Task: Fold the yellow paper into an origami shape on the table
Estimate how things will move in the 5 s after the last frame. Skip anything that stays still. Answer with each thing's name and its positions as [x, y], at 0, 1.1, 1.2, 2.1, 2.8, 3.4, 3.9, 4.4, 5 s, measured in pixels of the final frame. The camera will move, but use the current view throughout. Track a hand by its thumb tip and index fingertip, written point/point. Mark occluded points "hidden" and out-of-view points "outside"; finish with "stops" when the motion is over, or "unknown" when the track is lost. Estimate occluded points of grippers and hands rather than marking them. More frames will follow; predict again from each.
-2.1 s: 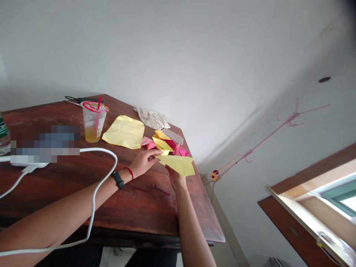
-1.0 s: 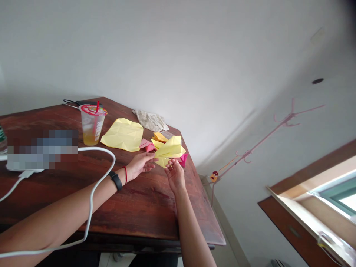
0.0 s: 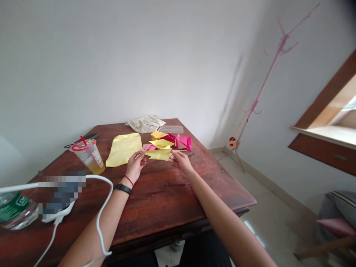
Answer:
yellow paper airplane: [163, 154] [178, 145] [178, 144] [185, 155] stops
creased pale yellow paper sheet: [124, 149] [124, 149] [124, 149] [124, 149] [124, 149] [124, 149] [130, 136] [164, 151] [179, 139]
left hand: [146, 153]/[143, 154] [158, 163]/[155, 162] [158, 164]/[157, 162] [156, 163]/[155, 163] [141, 162]/[136, 152] [135, 155]/[136, 156] [107, 144]/[110, 148] [134, 151]/[136, 150] [137, 152]/[135, 150]
right hand: [171, 152]/[171, 154] [187, 149]/[185, 145] [186, 148]/[184, 145] [202, 148]/[199, 146] [203, 146]/[200, 144] [198, 147]/[197, 146] [174, 159]/[173, 159] [170, 149]/[163, 146] [178, 147]/[175, 143]

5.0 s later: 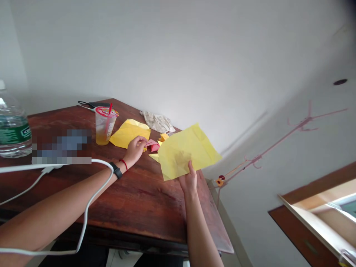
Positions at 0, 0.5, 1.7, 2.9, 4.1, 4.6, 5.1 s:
creased pale yellow paper sheet: [187, 152] [166, 153] [155, 165] [175, 170] [176, 175] stops
left hand: [149, 144]/[148, 141] [162, 157]/[164, 150] [157, 150]/[159, 150] [159, 163]/[160, 158] [165, 173]/[163, 168] [167, 170]/[165, 162] [167, 164]/[165, 162]
right hand: [189, 161]/[186, 155] [170, 171]/[171, 159] [164, 168]/[161, 164] [175, 164]/[173, 161] [176, 163]/[172, 157] [174, 162]/[169, 166] [178, 161]/[169, 163]

